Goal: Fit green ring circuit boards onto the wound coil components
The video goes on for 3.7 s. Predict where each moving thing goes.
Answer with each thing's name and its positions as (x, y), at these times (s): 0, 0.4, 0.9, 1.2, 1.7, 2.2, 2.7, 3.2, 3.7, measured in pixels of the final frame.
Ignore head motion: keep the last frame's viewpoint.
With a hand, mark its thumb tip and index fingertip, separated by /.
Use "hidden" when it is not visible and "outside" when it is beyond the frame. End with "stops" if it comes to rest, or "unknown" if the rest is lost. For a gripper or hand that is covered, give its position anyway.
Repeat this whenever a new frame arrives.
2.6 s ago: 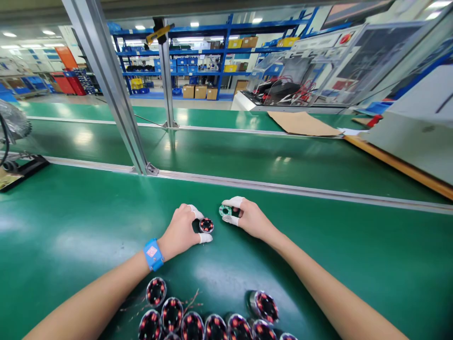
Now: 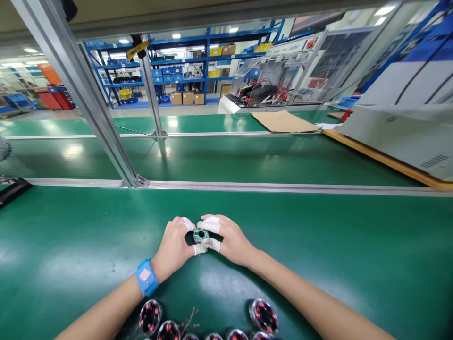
left hand: (206, 243)/(196, 236) (206, 242)/(196, 236) (204, 242)/(196, 237) (204, 242)/(196, 238) (204, 244)/(197, 236) (202, 245)/(197, 237) (189, 245)/(198, 249) (195, 247)/(199, 256) (182, 234)/(201, 229)
right hand: (202, 239)/(194, 228) (201, 241)/(195, 229) (201, 242)/(199, 236) (200, 243)/(199, 238) (201, 243)/(195, 232) (200, 242)/(195, 234) (202, 245)/(196, 231) (209, 244)/(197, 232) (216, 224)/(207, 212)

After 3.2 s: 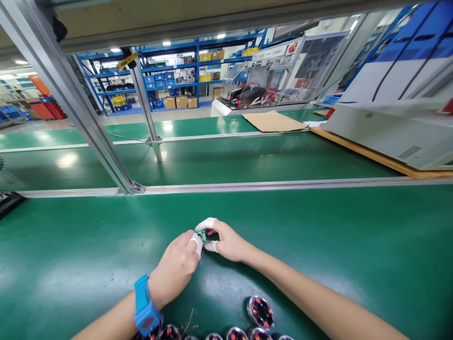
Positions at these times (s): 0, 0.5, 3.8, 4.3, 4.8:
left hand: (193, 249)/(196, 257) (179, 237)/(197, 231) unknown
right hand: (205, 245)/(194, 234) (211, 225)/(203, 214) unknown

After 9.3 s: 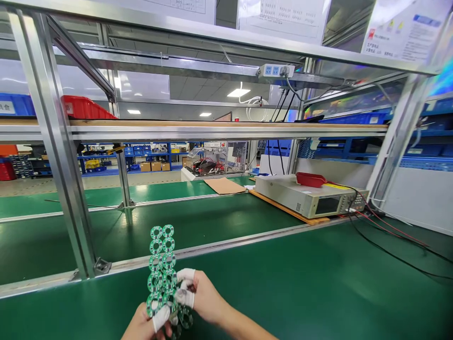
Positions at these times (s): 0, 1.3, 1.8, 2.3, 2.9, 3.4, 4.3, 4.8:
strip of green ring boards: hidden (182, 267) (204, 274) (228, 282) (227, 289) (224, 284) stops
right hand: (171, 295)/(176, 288) (207, 282)/(198, 273) unknown

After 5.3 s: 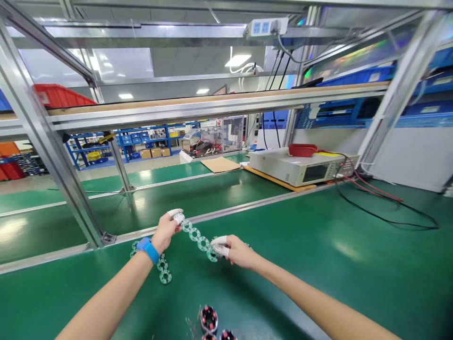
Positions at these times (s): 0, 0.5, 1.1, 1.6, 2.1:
strip of green ring boards: (198, 238) (210, 246) (213, 247) (217, 244) (215, 241)
left hand: (185, 217)/(183, 211) (202, 243)/(204, 246) (205, 244)/(207, 247) stops
right hand: (212, 246)/(213, 254) (223, 246)/(220, 253) (220, 243)/(218, 251) (222, 240)/(220, 242) (223, 240)/(222, 247)

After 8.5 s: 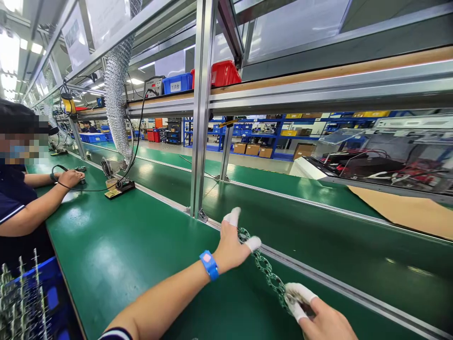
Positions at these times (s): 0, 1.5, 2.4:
strip of green ring boards: (263, 264) (284, 295) (283, 291)
left hand: (263, 245)/(249, 218) (271, 284)/(268, 284) (278, 290)/(280, 288)
right hand: (292, 301)/(281, 293) (305, 303)/(298, 304) (297, 295)/(287, 289)

